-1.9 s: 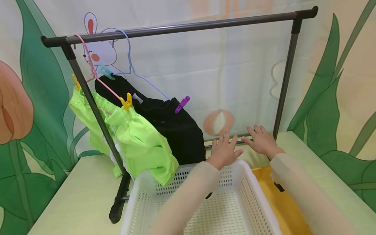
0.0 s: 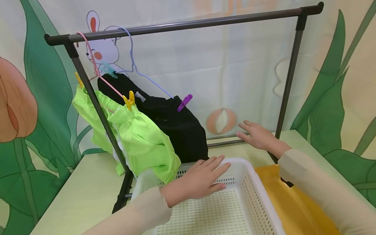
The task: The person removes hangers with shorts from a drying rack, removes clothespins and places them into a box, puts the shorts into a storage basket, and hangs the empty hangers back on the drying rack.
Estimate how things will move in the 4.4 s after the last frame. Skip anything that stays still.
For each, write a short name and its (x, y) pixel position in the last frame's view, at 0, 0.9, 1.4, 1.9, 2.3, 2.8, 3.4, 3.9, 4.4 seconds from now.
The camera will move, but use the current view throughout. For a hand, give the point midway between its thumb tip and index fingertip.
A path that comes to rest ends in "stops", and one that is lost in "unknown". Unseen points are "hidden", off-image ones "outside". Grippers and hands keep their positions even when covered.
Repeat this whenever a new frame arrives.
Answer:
purple clothespin: (185, 102) (185, 102) (185, 102) (185, 102) (185, 102) (185, 102) (185, 102) (187, 101) (190, 94)
left hand: (219, 169) (201, 172) (195, 177) (187, 177) (180, 177) (176, 178) (166, 177) (161, 177) (159, 177)
right hand: (228, 127) (212, 122) (205, 117) (197, 115) (191, 114) (187, 115) (185, 117) (186, 115) (188, 109)

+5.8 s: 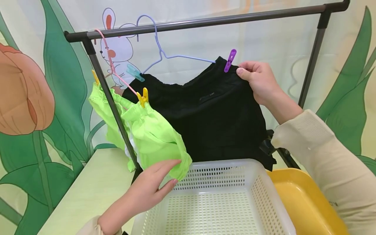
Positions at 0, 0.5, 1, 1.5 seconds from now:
black shorts: (206, 116) (206, 114) (204, 113) (203, 108)
blue wire hanger: (162, 54) (163, 53) (163, 52) (162, 45)
purple clothespin: (230, 60) (232, 57) (232, 55) (233, 50)
left hand: (176, 165) (191, 167) unknown
right hand: (225, 76) (226, 72) (226, 70) (227, 65)

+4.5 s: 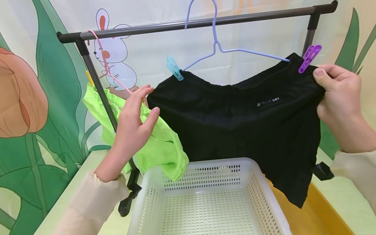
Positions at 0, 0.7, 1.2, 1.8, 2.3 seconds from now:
black shorts: (244, 124) (246, 136) (252, 140) (258, 145) (260, 145)
blue wire hanger: (217, 46) (216, 65) (224, 71) (230, 78) (236, 75)
purple clothespin: (310, 58) (308, 76) (319, 85) (328, 90) (336, 90)
light blue clothespin: (175, 69) (174, 87) (179, 93) (183, 101) (182, 100)
left hand: (155, 101) (164, 100) (170, 105) (174, 113) (169, 111)
right hand: (293, 75) (295, 91) (305, 97) (313, 103) (317, 103)

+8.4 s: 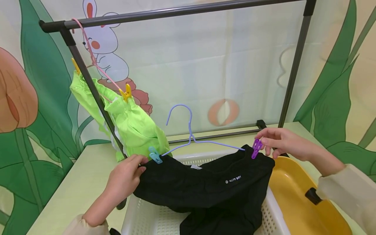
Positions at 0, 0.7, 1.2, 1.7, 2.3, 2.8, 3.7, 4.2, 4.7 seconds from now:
purple clothespin: (256, 149) (256, 150) (256, 150) (257, 148) (267, 144) (278, 147) (279, 167) (276, 179) (275, 184)
right hand: (247, 139) (246, 142) (246, 142) (248, 140) (258, 137) (267, 140) (264, 157) (258, 166) (255, 170)

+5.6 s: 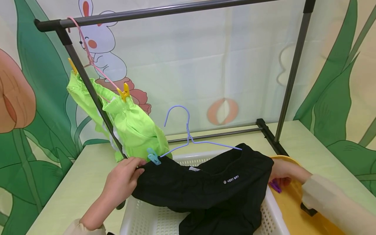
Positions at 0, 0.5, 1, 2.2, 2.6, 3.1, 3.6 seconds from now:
right hand: (256, 175) (255, 174) (258, 167) (255, 142) (250, 139) (243, 135) (235, 134)

